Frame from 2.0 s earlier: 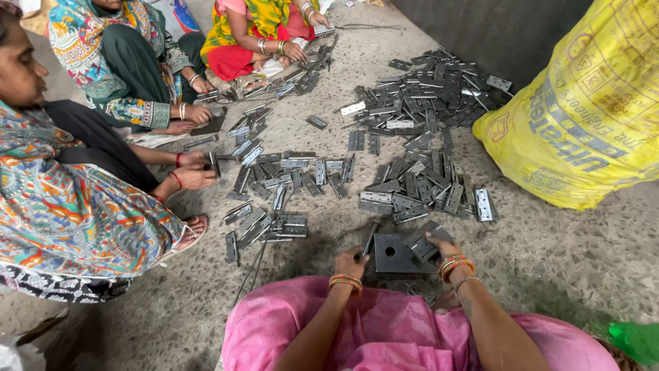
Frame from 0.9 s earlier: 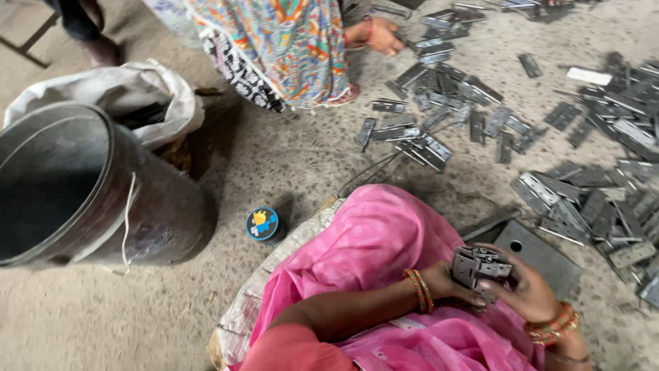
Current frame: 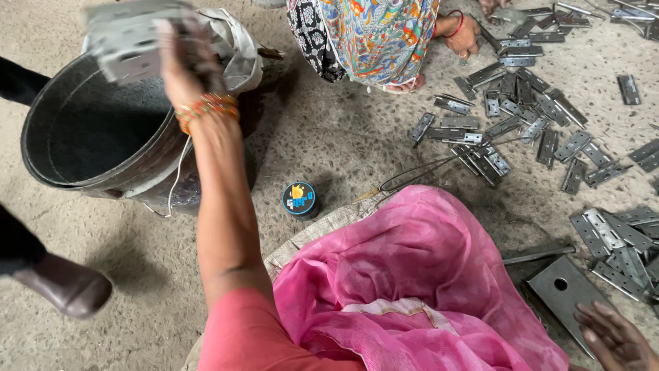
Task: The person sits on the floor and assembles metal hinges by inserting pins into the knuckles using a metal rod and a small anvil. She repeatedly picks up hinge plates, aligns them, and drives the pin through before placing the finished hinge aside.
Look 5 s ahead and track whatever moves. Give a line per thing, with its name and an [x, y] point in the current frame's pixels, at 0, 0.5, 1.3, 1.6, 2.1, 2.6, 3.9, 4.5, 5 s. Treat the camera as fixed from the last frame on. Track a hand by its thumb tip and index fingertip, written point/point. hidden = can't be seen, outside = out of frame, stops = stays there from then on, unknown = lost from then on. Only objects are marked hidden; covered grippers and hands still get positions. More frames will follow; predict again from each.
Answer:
steel hinge: hidden hidden [618, 286] [620, 286] [615, 283] [566, 285] hidden hidden hidden
left hand: [163, 29]/[181, 19] [369, 77]/[374, 76] [604, 275]/[623, 267] [611, 270]/[623, 266] [608, 277]/[617, 273] [535, 282]/[557, 283] unknown
right hand: [587, 333]/[595, 308] outside/[656, 366] [645, 351]/outside [636, 347]/[654, 345] [634, 345]/[649, 343] [624, 343]/[636, 339] unknown

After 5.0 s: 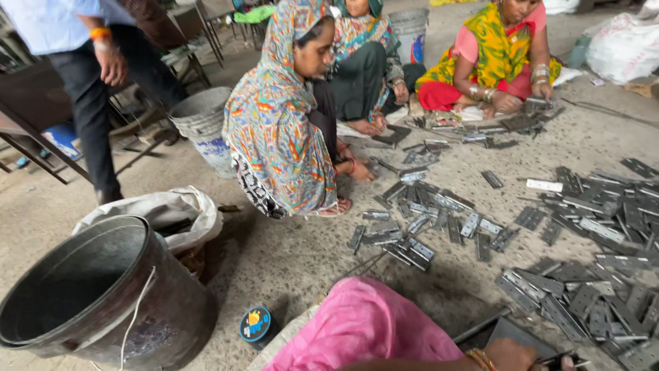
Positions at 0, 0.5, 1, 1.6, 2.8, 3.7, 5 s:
metal rod hammer: [482, 326] [482, 326] [482, 326] [489, 323] [556, 328] [550, 364] outside
left hand: [549, 363]/[530, 362] [475, 302]/[460, 297] [465, 335]/[457, 325] [455, 342]/[457, 326] [513, 347]/[507, 347] outside/[508, 365] outside/[481, 368]
right hand: [475, 329]/[477, 326] [583, 346]/[587, 356] outside outside outside outside outside

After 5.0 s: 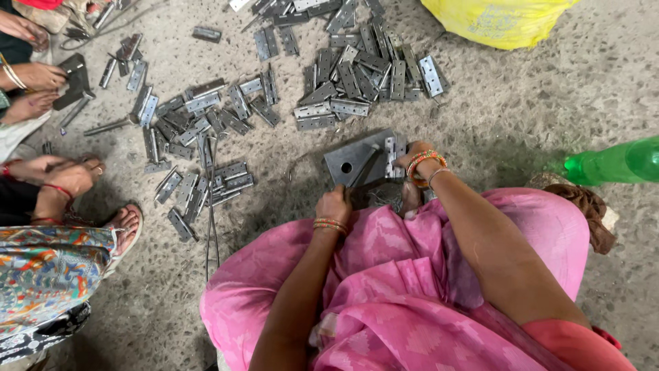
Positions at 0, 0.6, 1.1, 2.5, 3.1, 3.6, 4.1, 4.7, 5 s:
metal rod hammer: [364, 170] [326, 130] [316, 160] [323, 177] stops
steel hinge: [394, 157] [378, 144] [379, 142] [352, 171] [340, 180] [330, 187] outside hidden hidden
left hand: [351, 187]/[344, 189] [327, 166]/[323, 161] [320, 172]/[318, 176] [350, 184]/[353, 188] [343, 184]/[348, 189] [338, 196]/[342, 200] outside [116, 271]/[114, 271] [310, 164]/[312, 160]
right hand: [387, 164]/[408, 152] [369, 145]/[377, 133] [369, 141]/[372, 130] [357, 181]/[338, 158] [357, 207]/[321, 157] [350, 211]/[311, 157] [347, 155]/[333, 117] [418, 120]/[420, 97] [430, 111]/[431, 99]

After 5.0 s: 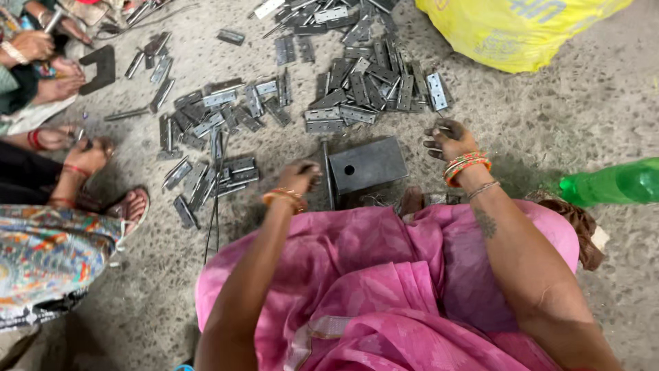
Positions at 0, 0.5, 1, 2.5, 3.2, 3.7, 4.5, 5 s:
bunch of hinge plates: hidden hidden hidden [394, 123] [413, 116] [415, 115] [410, 129] [400, 131]
steel hinge: hidden hidden hidden hidden hidden hidden [342, 151] [370, 146]
left hand: [316, 166]/[318, 163] [361, 102]/[361, 95] [360, 105]/[363, 103] [385, 132]/[383, 123] [336, 125]/[339, 117] [339, 127]/[345, 121] [345, 153]/[339, 147] [374, 153]/[372, 146]
right hand: [432, 126]/[434, 116] [410, 126]/[411, 111] [398, 141]/[399, 126] [407, 120]/[401, 127] [403, 111]/[410, 108] [404, 109]/[411, 104] [397, 130]/[399, 130] [381, 135]/[395, 134]

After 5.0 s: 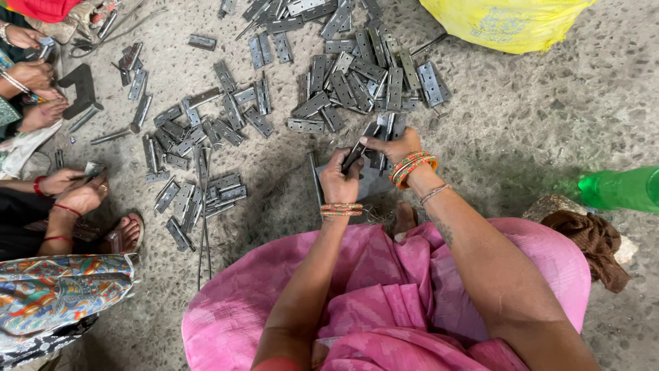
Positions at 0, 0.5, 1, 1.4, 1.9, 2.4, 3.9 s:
bunch of hinge plates: [387, 134] [386, 132] [383, 128] [397, 121] [523, 124] [544, 133] [533, 137]
steel hinge: [355, 154] [361, 147] [365, 137] hidden hidden hidden hidden
left hand: [360, 161]/[357, 153] [351, 159]/[357, 157] [361, 157]/[354, 148] [377, 145]/[365, 128] [417, 92]/[419, 89] [428, 44]/[428, 50] [422, 44]/[420, 42]
right hand: [366, 140]/[383, 137] [367, 140]/[374, 133] [369, 135]/[370, 129] [385, 120]/[392, 110] [509, 114]/[525, 105] [539, 118]/[555, 112] [536, 123]/[544, 120]

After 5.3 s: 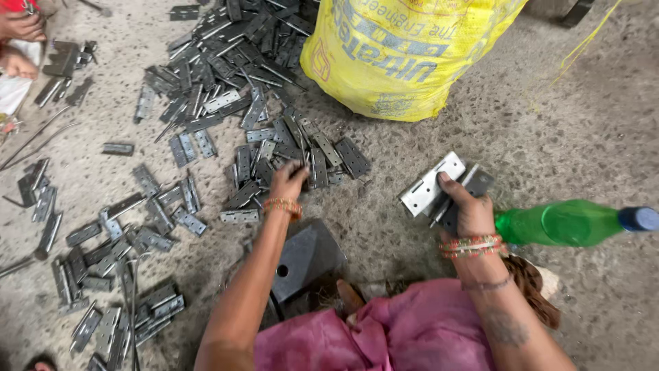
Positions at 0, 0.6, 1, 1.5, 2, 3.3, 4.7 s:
bunch of hinge plates: [446, 192] [415, 197] [400, 210] [399, 212] [392, 211] [352, 227] [350, 204]
thin metal pin: [305, 165] [364, 264] [357, 271] [359, 258] [348, 271] hidden hidden
left hand: [308, 164]/[309, 165] [360, 275]/[367, 266] [351, 286]/[362, 279] [350, 277]/[358, 269] [343, 293]/[338, 286] [322, 252]/[318, 232] [290, 241]/[292, 237]
right hand: [445, 178]/[451, 170] [415, 183]/[406, 177] [394, 197]/[388, 191] [391, 201]/[389, 191] [383, 203]/[388, 190] [337, 221]/[344, 206] [337, 206]/[339, 195]

